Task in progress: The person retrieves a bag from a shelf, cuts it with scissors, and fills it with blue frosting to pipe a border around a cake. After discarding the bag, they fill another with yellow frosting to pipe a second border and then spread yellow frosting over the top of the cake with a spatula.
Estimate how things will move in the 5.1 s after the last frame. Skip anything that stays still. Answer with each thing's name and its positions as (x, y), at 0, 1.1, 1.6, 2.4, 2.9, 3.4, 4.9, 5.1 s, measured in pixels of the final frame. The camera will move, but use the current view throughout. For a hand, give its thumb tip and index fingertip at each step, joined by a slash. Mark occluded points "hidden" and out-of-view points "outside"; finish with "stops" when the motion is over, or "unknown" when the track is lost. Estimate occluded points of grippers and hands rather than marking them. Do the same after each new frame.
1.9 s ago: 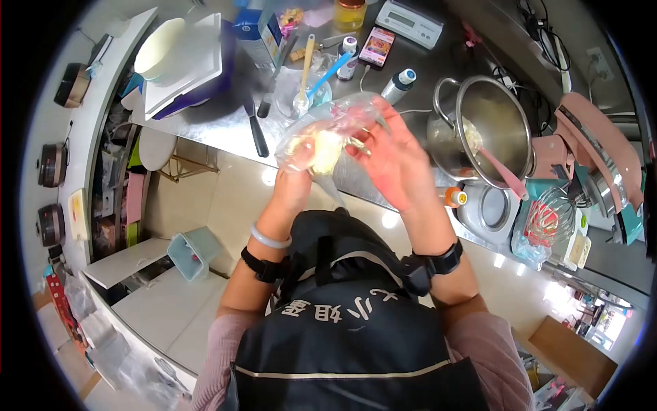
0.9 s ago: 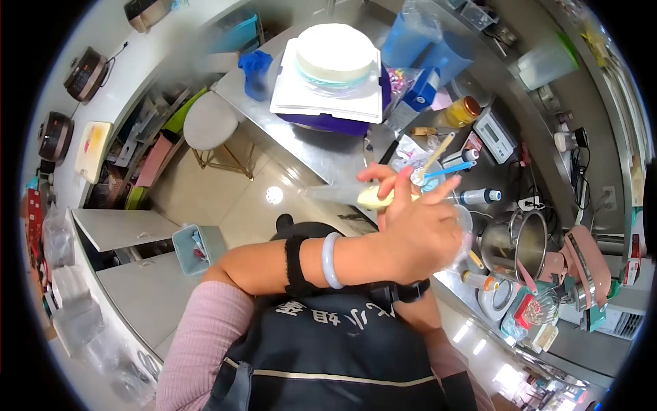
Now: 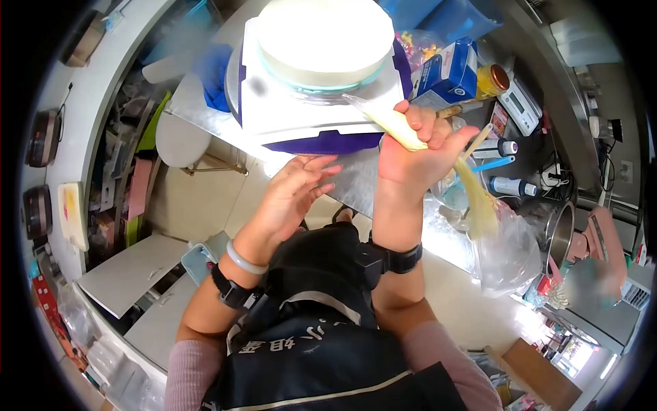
clear piping bag with yellow frosting: (460, 164) (458, 162) (466, 157) (480, 153) (486, 153) (462, 151) (526, 86) (531, 74)
left hand: (315, 164)/(324, 155) (219, 137)/(245, 127) (223, 131)/(255, 133) (208, 119)/(237, 118) (222, 124)/(256, 120) (233, 130)/(272, 125) (215, 116)/(254, 106) (224, 120)/(268, 113)
right hand: (479, 133)/(436, 147) (473, 123)/(430, 140) (480, 118)/(437, 135) (496, 115)/(449, 128) (503, 114)/(458, 133) (489, 128)/(442, 136) (522, 47)/(478, 70) (517, 31)/(476, 56)

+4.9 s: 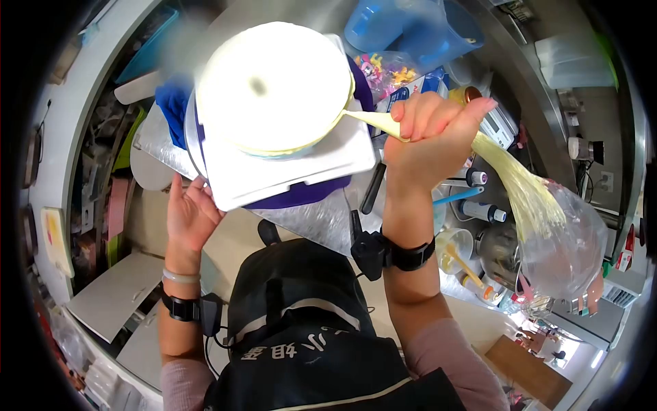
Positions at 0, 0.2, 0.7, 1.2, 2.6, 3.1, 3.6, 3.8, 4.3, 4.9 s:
clear piping bag with yellow frosting: (495, 156) (503, 143) (493, 143) (500, 20) hidden hidden outside (547, 78) (501, 96) (583, 209)
left hand: (178, 170)/(213, 160) (186, 175)/(227, 169) (183, 186)/(222, 175) (178, 184)/(218, 172) (93, 210)/(104, 182) unknown
right hand: (499, 106)/(441, 136) (497, 85)/(441, 120) (499, 81)/(388, 122) outside/(386, 36) outside unknown

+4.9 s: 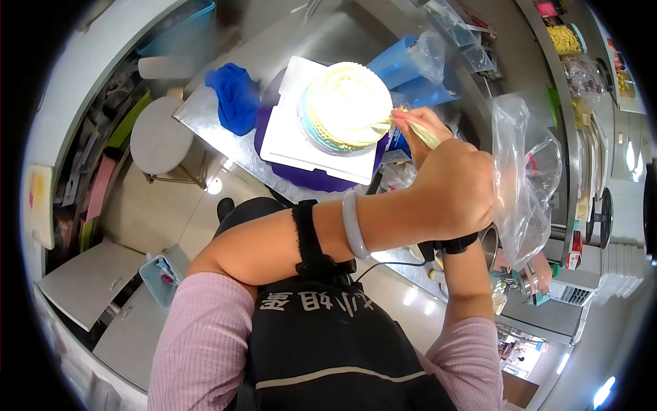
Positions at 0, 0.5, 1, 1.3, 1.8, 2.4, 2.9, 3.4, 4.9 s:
clear piping bag with yellow frosting: (498, 164) (474, 174) hidden (290, 5) (286, 34) (310, 54) (310, 54) hidden hidden
clear measuring cup of yellow frosting: (424, 243) (424, 243) (424, 243) (424, 243) (424, 243) (424, 243) (424, 243) (431, 252) (438, 182)
yellow silicone spatula: (435, 256) (435, 256) (435, 256) (435, 256) (435, 256) (435, 256) (437, 253) (446, 263) (411, 217)
left hand: (491, 206)/(480, 193) (468, 202)/(460, 195) outside (287, 22)/(303, 16) (273, 41)/(292, 36) (216, 150)/(223, 145) (403, 259)/(409, 241) (417, 250)/(412, 255) (408, 222)/(409, 214)
right hand: (407, 116)/(402, 109) (374, 95)/(372, 88) (402, 80)/(406, 80) (404, 101)/(404, 91) (219, 162)/(217, 143) (257, 189)/(253, 169) (448, 262)/(451, 257) (451, 280)/(452, 272) (430, 253)/(441, 241)

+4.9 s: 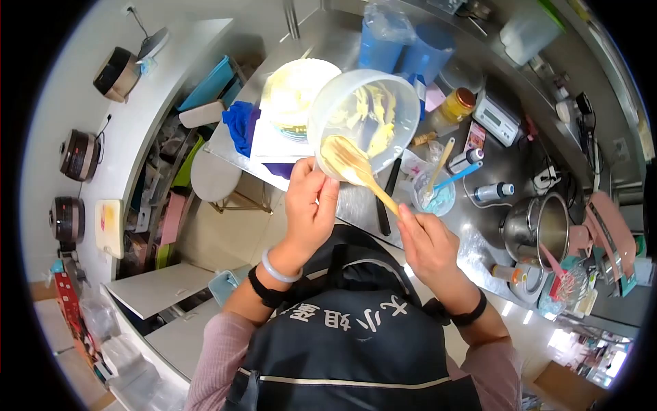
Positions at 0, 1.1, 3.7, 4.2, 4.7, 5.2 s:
round frosted cake on white square board: (293, 95) (293, 95) (293, 95) (308, 96) (306, 93) (304, 93)
cake turntable with purple mat: (285, 164) (285, 164) (285, 164) (268, 110) (270, 109) (273, 114)
clear measuring cup of yellow frosting: (363, 123) (212, 116) hidden (457, 229) stops
yellow silicone spatula: (368, 179) (357, 93) hidden (462, 246) stops
black-handled straight palette knife: (382, 211) (382, 211) hidden (350, 93) (329, 102) (327, 108)
left hand: (335, 178)/(338, 169) (215, 174)/(219, 167) unknown
right hand: (406, 221)/(408, 200) (381, 130)/(377, 113) unknown

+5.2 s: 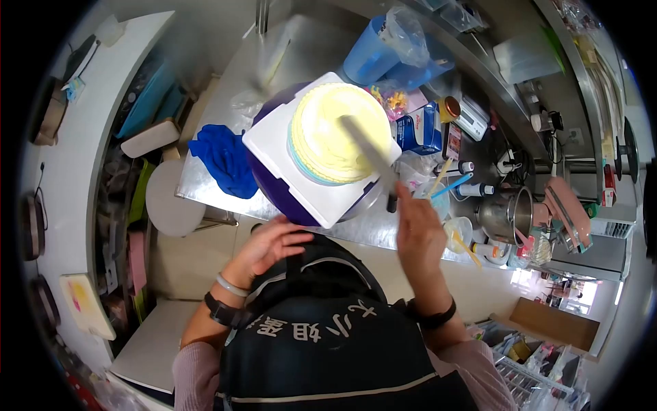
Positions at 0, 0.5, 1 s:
black-handled straight palette knife: (374, 158) (358, 166) (389, 160)

